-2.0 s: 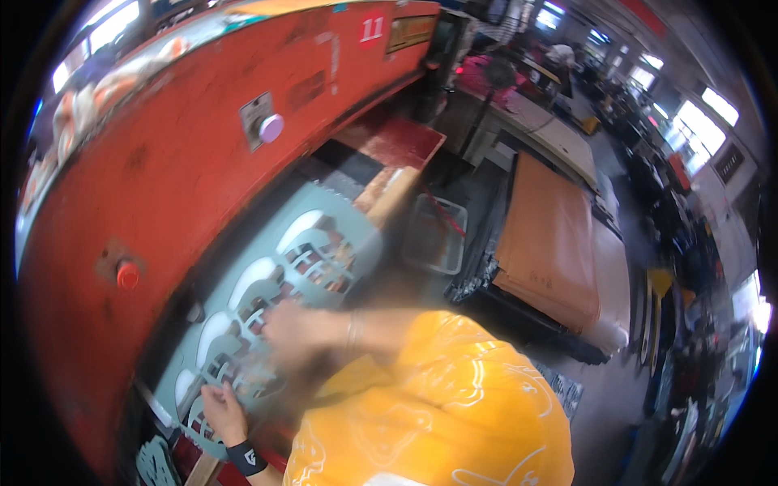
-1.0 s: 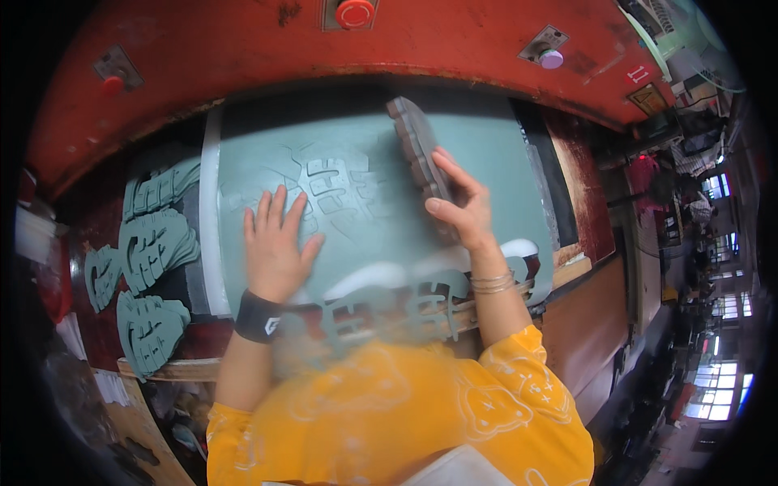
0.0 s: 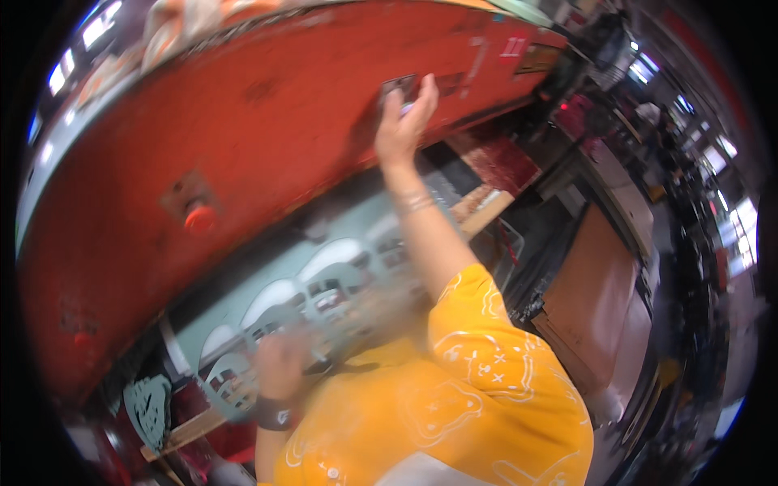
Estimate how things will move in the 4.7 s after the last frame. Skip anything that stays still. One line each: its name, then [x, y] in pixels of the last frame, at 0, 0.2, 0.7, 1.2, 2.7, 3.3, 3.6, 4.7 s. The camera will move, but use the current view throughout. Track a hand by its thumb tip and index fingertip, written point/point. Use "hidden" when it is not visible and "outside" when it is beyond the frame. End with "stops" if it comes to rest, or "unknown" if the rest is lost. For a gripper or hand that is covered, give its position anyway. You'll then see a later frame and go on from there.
grey metal cutting die: [316, 227] [316, 227] [316, 227] [316, 227] [389, 168] [381, 178] [523, 252] [523, 252]
large teal sheet: [298, 279] [312, 277] [326, 275] [314, 301] [290, 257] [290, 257] [301, 265] [322, 287]
red sliding press table with wooden edge: [334, 334] [337, 313] [358, 299] [359, 372] [349, 347] [349, 347] [356, 343] [359, 320]
left hand: [297, 344]/[295, 344] [289, 334]/[284, 336] [280, 327]/[275, 338] [322, 379]/[316, 381] [328, 218]/[333, 191] [328, 271]/[330, 263] [285, 332]/[292, 329] [286, 346]/[281, 350]
right hand: [391, 95]/[430, 77] [399, 181]/[408, 159] [358, 301]/[357, 279] [395, 280]/[380, 249] [386, 185]/[384, 158] [383, 204]/[377, 173] [408, 148]/[418, 126] [441, 233]/[449, 219]

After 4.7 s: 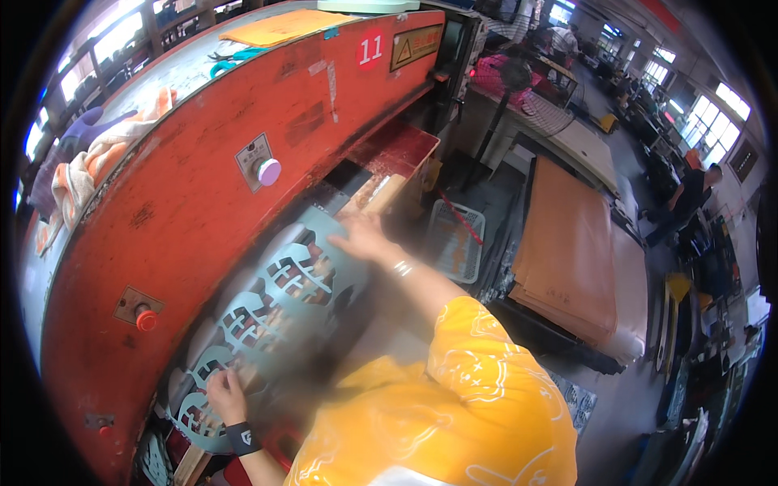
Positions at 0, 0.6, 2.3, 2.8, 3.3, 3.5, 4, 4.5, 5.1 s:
large teal sheet: [249, 316] [260, 326] [330, 327] [311, 332] [304, 381] [304, 381] [315, 368] [299, 369] [301, 377]
red sliding press table with wooden edge: [274, 334] [328, 360] [398, 435] stops
teal cut shoe-upper pieces: hidden hidden [370, 304] [371, 311] [325, 307] [348, 312] [189, 309] hidden hidden
teal cut shoe-upper pieces: [248, 285] [248, 285] [248, 285] [248, 285] [248, 285] [248, 285] [248, 285] [320, 365] [274, 308]
left hand: [230, 370]/[230, 375] [285, 417]/[283, 418] unknown
right hand: [330, 239]/[340, 223] [328, 246]/[332, 211] [450, 332]/[448, 331] [419, 309]/[411, 321] [416, 309]/[417, 286] [369, 316]/[374, 290] [417, 298]/[414, 295] [416, 295]/[410, 288] [294, 354]/[290, 330]

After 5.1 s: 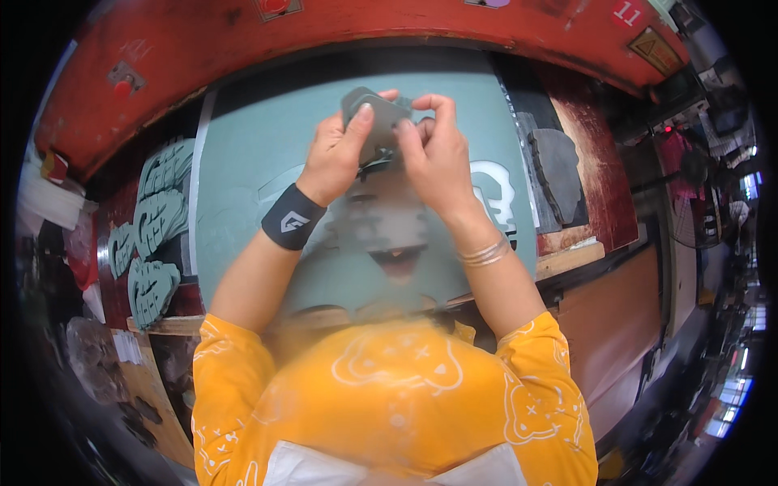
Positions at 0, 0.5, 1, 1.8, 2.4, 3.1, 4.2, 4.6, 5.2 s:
teal cut shoe-upper pieces: [377, 128] [285, 38] hidden hidden hidden hidden hidden hidden hidden
teal cut shoe-upper pieces: [298, 202] [298, 202] [297, 214] [302, 225] [320, 179] [303, 177] hidden hidden hidden
teal cut shoe-upper pieces: hidden hidden [214, 233] [214, 233] [214, 233] [214, 233] [214, 233] [229, 261] [158, 217]
left hand: [366, 99]/[391, 91] outside [309, 288]/[335, 265] [309, 269]/[338, 258] [298, 178]/[313, 165] [269, 153]/[298, 157] [202, 193]/[208, 167] [277, 329]/[278, 295] [139, 191]/[162, 181]
right hand: [397, 132]/[415, 110] [444, 202]/[440, 198] [445, 200]/[441, 196] [433, 207]/[433, 195] [361, 258]/[358, 250] [298, 206]/[312, 170] [304, 301]/[309, 295] [322, 289]/[321, 292] [270, 264]/[264, 238]

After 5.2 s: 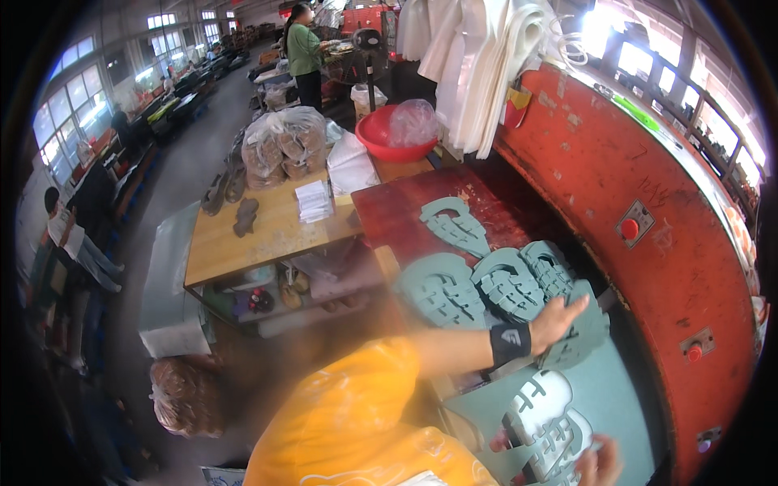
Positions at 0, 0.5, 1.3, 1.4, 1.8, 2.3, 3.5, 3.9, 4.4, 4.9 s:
teal cut shoe-upper pieces: [574, 330] [575, 368] [576, 349] [578, 346] [562, 333] [567, 330] [564, 323] [559, 367] [535, 353] [519, 344]
left hand: [586, 298]/[591, 314] [587, 363]/[589, 364] [583, 364]/[581, 337] [581, 359]/[576, 331] [570, 344]/[561, 326] [574, 339]/[562, 317] [598, 318]/[594, 309] [578, 369]/[579, 357] [561, 341]/[559, 332] [546, 325]/[545, 321]
right hand: [580, 448]/[588, 432] [589, 385]/[594, 384] [586, 361]/[586, 357] [584, 356]/[584, 352] [565, 345]/[572, 341] [574, 342]/[574, 338] [595, 385]/[624, 346] [538, 402]/[552, 369] [530, 394]/[533, 375] [516, 395]/[515, 379]

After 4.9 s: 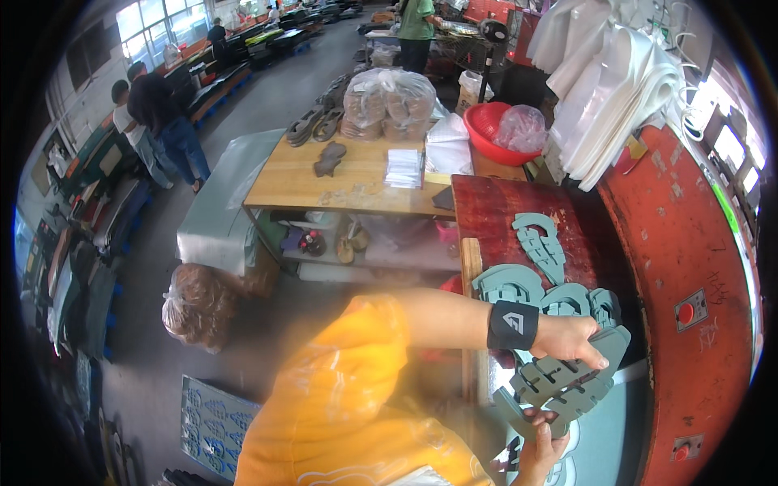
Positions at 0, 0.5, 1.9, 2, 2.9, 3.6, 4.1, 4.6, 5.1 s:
large teal sheet: [590, 443] [590, 443] outside outside [565, 469] [589, 409] stops
teal cut shoe-upper pieces: [569, 379] [569, 197] [545, 245] stops
left hand: [603, 370]/[599, 367] [593, 190]/[588, 186] [545, 399]/[561, 387] [529, 403]/[546, 388] [543, 428]/[563, 410] [546, 444]/[563, 419] stops
right hand: [543, 426]/[546, 411] [570, 461]/[580, 447] outside unknown

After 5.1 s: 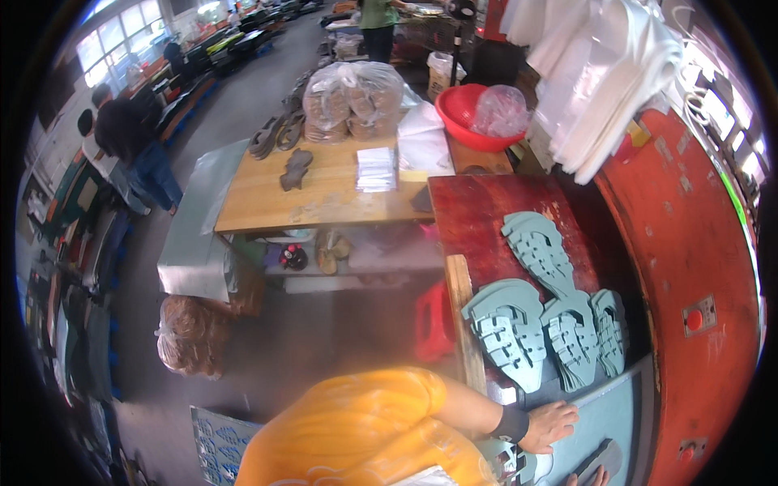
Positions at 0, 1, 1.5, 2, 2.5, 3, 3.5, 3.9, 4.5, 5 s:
grey metal cutting die: [596, 464] [643, 396] [628, 415] hidden hidden hidden [645, 392] [660, 421] [649, 433] hidden
large teal sheet: [590, 431] [590, 431] [612, 467] [577, 485] [565, 484] [585, 472] [626, 451] [626, 451] [626, 451] [606, 425]
red sliding press table with wooden edge: [480, 443] [480, 443] [502, 458] [517, 463] [524, 462] [533, 464] [545, 466] [545, 466] [545, 466] [550, 433]
left hand: [547, 453]/[567, 432] [579, 423]/[597, 404] [552, 454]/[558, 448] [554, 446]/[552, 439] [556, 444]/[546, 434] [555, 450]/[543, 437] [635, 397]/[640, 356] [605, 425]/[623, 391] [609, 419]/[626, 394] [564, 484]/[568, 478]
right hand: [578, 473]/[608, 462] [606, 411]/[629, 399] unknown

